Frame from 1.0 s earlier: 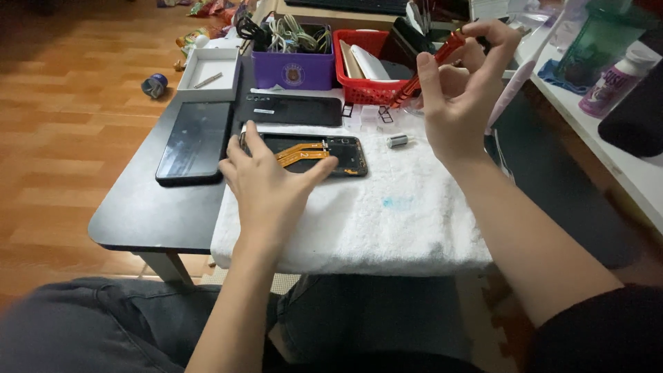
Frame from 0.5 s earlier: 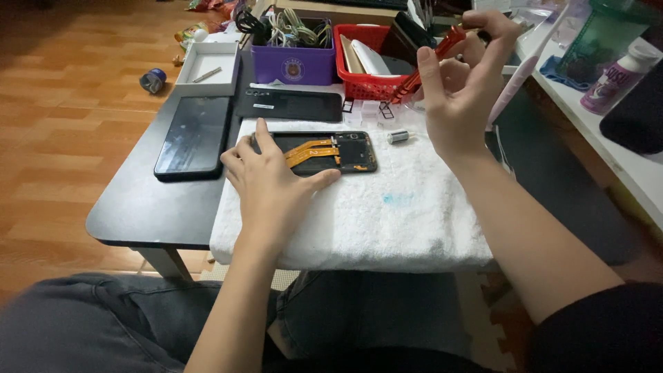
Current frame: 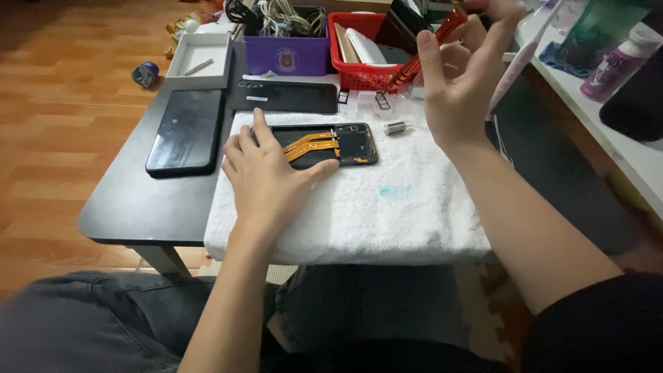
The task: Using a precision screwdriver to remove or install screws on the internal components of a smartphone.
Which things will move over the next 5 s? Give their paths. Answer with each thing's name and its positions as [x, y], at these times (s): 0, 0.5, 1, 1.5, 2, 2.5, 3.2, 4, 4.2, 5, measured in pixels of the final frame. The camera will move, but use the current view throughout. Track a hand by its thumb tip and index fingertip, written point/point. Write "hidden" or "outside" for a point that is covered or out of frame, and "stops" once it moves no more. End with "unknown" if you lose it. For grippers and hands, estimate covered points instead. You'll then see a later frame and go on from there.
red precision screwdriver: [425, 52] [422, 55] [458, 45] [462, 51] [454, 56] [456, 55] [457, 54] [453, 56] [454, 55] [456, 49]
left hand: [336, 162]/[254, 112] [325, 165]/[250, 95] [326, 165]/[257, 91] [326, 163]/[263, 101] [326, 162]/[267, 105] [326, 161]/[269, 105] stops
right hand: [421, 34]/[471, 3] [422, 34]/outside [489, 1]/outside [479, 15]/outside [464, 25]/[494, 8] [459, 26]/[491, 11] [465, 24]/[498, 5] [462, 24]/[491, 10] [463, 23]/[490, 12] [476, 16]/[503, 8]

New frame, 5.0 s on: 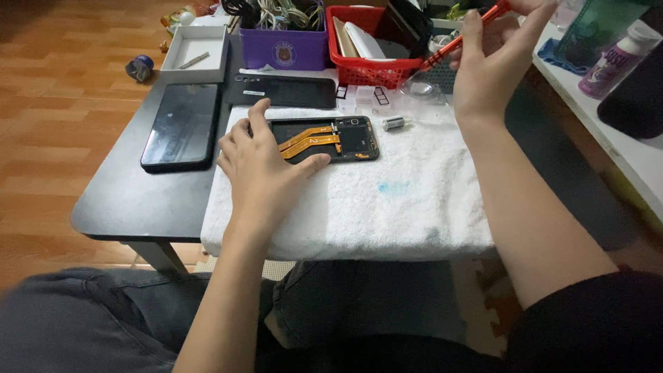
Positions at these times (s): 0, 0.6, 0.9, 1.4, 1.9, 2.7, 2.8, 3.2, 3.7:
opened black smartphone with orange flex cables: [316, 140] [316, 139] [316, 137] [316, 136] [317, 134] [322, 135] [324, 137] [330, 140] [338, 142]
red precision screwdriver: [456, 44] [433, 49] [415, 61] [409, 67] [419, 59] stops
left hand: [326, 157]/[268, 104] [326, 155]/[267, 102] [325, 157]/[266, 100] [325, 158]/[267, 101] [321, 158]/[263, 98] [319, 156]/[267, 102] [320, 158]/[268, 102] [326, 158]/[279, 104] [371, 165]/[363, 135]
right hand: [476, 10]/[504, 2] [449, 17]/outside [421, 34]/[441, 16] [412, 41]/[431, 28] [425, 31]/[445, 11] [427, 30]/[446, 11] [426, 30]/[446, 8] stops

